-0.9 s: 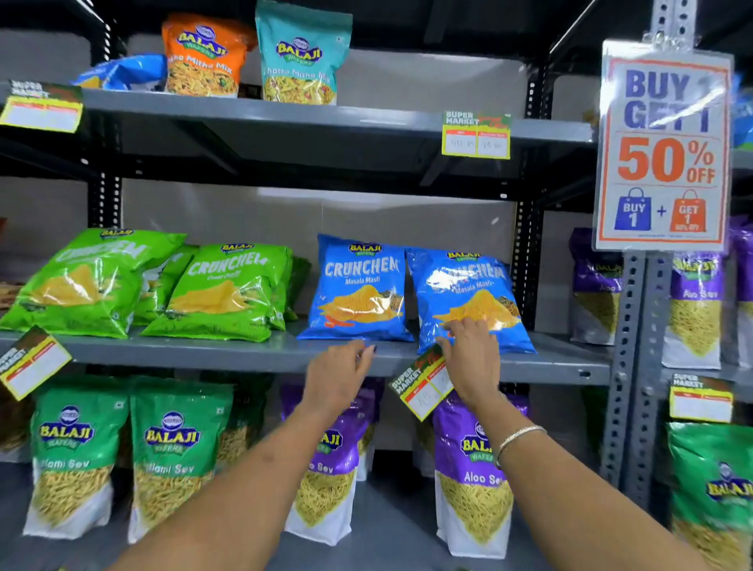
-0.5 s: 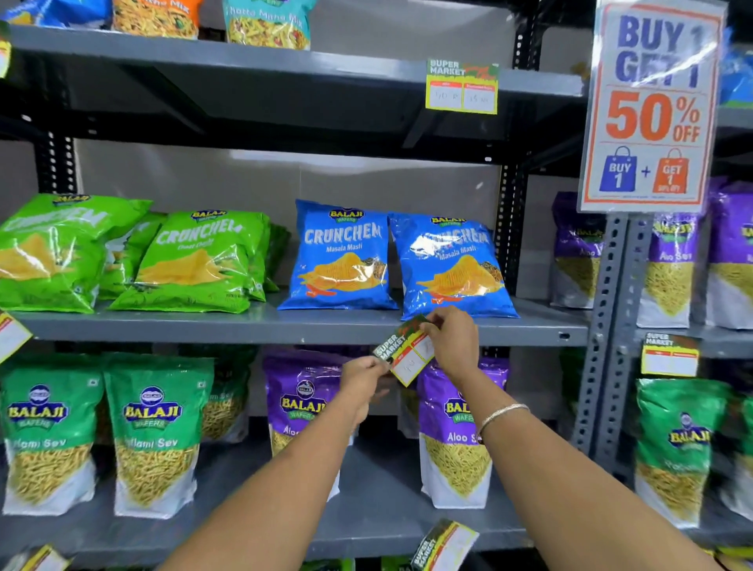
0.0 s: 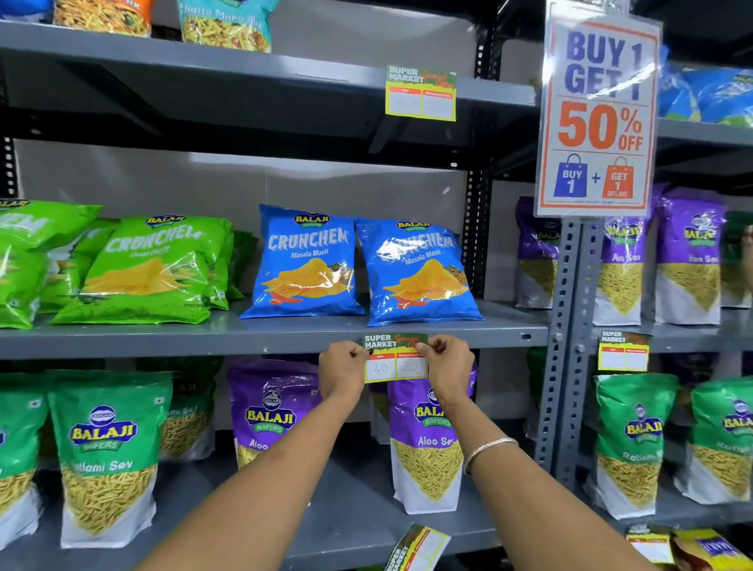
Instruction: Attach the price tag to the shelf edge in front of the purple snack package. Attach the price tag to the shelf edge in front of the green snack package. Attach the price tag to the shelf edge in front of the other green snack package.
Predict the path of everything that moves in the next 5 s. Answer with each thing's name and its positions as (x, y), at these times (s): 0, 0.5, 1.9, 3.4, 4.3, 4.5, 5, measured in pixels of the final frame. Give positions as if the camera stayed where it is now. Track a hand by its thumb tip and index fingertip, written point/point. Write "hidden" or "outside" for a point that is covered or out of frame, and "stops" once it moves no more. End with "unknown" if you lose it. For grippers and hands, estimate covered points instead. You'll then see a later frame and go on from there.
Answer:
left hand: (362, 350)/(368, 362) (363, 349)/(369, 361) outside (401, 548)/(383, 564) outside outside outside
right hand: (418, 345)/(420, 353) (418, 341)/(422, 349) (427, 523)/(420, 519) (417, 542)/(450, 539) outside outside outside

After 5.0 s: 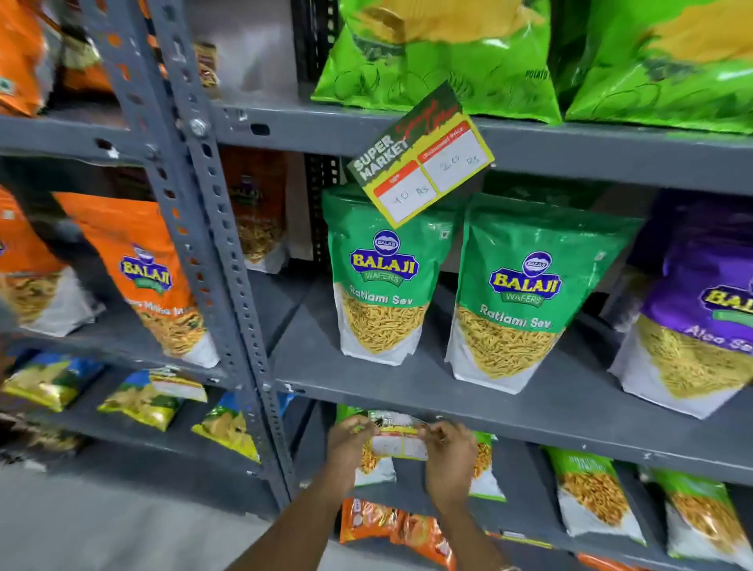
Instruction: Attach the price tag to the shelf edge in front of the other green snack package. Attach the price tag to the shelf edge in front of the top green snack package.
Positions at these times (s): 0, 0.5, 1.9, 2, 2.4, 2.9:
yellow and green price tag: (398, 434) (408, 416) hidden hidden hidden hidden
yellow and green price tag: (420, 157) (420, 157) (420, 157) (420, 157) (428, 170) (434, 155)
left hand: (374, 429)/(374, 429) (388, 408)/(384, 412) unknown
right hand: (421, 433)/(419, 438) (419, 411)/(437, 425) (453, 239)/(546, 210) (455, 158)/(520, 114) (475, 133)/(480, 137) (489, 121)/(500, 131)

